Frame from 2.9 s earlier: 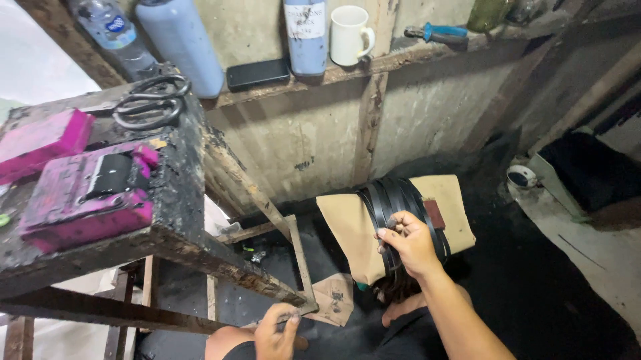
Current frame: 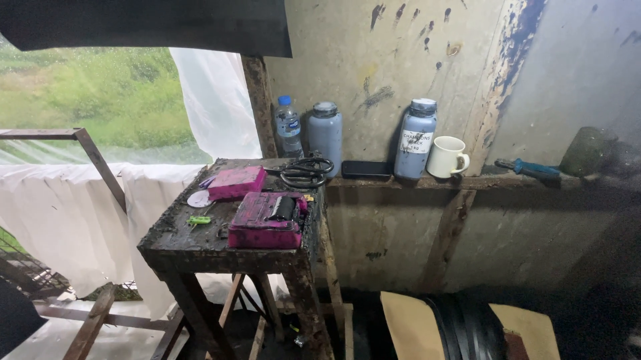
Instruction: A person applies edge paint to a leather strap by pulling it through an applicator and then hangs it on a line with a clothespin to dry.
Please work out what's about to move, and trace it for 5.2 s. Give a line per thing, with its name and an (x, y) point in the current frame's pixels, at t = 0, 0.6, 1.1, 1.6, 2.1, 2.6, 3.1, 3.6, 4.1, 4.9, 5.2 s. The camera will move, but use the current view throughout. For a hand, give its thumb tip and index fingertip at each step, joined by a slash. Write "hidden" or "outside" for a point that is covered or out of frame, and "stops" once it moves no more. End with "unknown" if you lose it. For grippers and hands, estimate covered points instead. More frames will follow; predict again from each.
black leather strap: hidden hidden (348, 357) (367, 323) (377, 315) (360, 332) (309, 336) (193, 187) (212, 162) (186, 160) (138, 147)

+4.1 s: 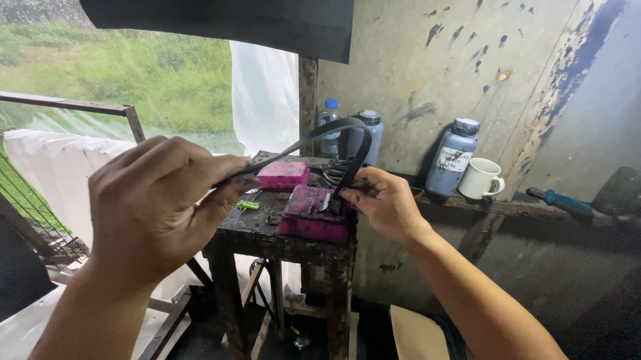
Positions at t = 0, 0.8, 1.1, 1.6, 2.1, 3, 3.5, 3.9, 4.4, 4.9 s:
black leather strap: (285, 152) (258, 148) (216, 131) (190, 143) (208, 192) (206, 197) (213, 193) (219, 191) (221, 191) (227, 192)
left hand: (244, 177)/(245, 163) (222, 166)/(212, 150) (175, 143)/(161, 129) (142, 153)/(132, 143) (185, 185)/(182, 170) (287, 182)/(290, 176) (299, 189)/(301, 184) (311, 194)/(312, 188) (312, 193)/(313, 189) (315, 197)/(314, 191)
right hand: (343, 194)/(342, 181) (338, 192)/(339, 181) (338, 193)/(335, 175) (328, 191)/(318, 173) (322, 192)/(313, 183) (318, 188)/(308, 183) (329, 194)/(319, 188) (342, 196)/(332, 188) (355, 200)/(346, 191) (387, 207)/(379, 197)

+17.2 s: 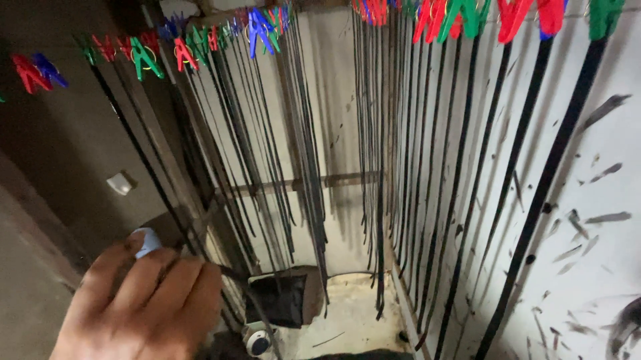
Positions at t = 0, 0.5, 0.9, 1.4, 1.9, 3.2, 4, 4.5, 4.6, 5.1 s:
black leather strap: (258, 308) (311, 283) (342, 303) (357, 325) (329, 313) (385, 210) (390, 166) (397, 150) (399, 150) (398, 144)
red clothespin: (425, 20) (425, 20) (425, 20) (425, 20) (425, 20) (425, 20) outside (392, 3) stops
left hand: (184, 258)/(199, 274) (276, 237)/(273, 248) (320, 251)/(319, 257) (345, 258)/(338, 262) (326, 250)/(327, 252) (404, 69)/(402, 13) (398, 6)/outside outside stops

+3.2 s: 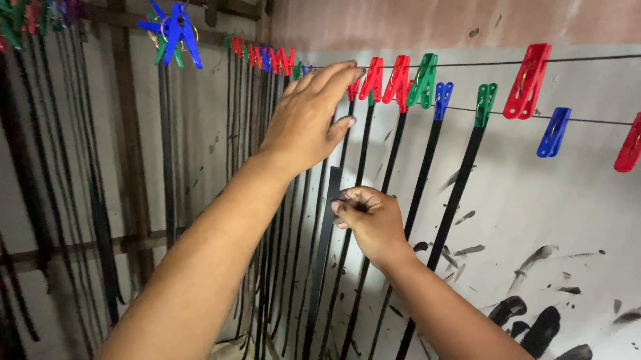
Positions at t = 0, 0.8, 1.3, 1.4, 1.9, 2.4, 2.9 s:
black leather strap: (319, 270) (319, 220) (320, 202) (321, 202) (319, 196) stops
red clothespin: (373, 80) (355, 51) (329, 60) stops
left hand: (349, 124)/(360, 72) (351, 65)/(354, 34) (326, 55)/(338, 40) (326, 56)/(338, 42) (327, 56)/(338, 41) stops
right hand: (335, 204)/(337, 206) (347, 161)/(354, 171) (341, 134)/(342, 138) (342, 132)/(344, 136) (341, 120)/(340, 121) stops

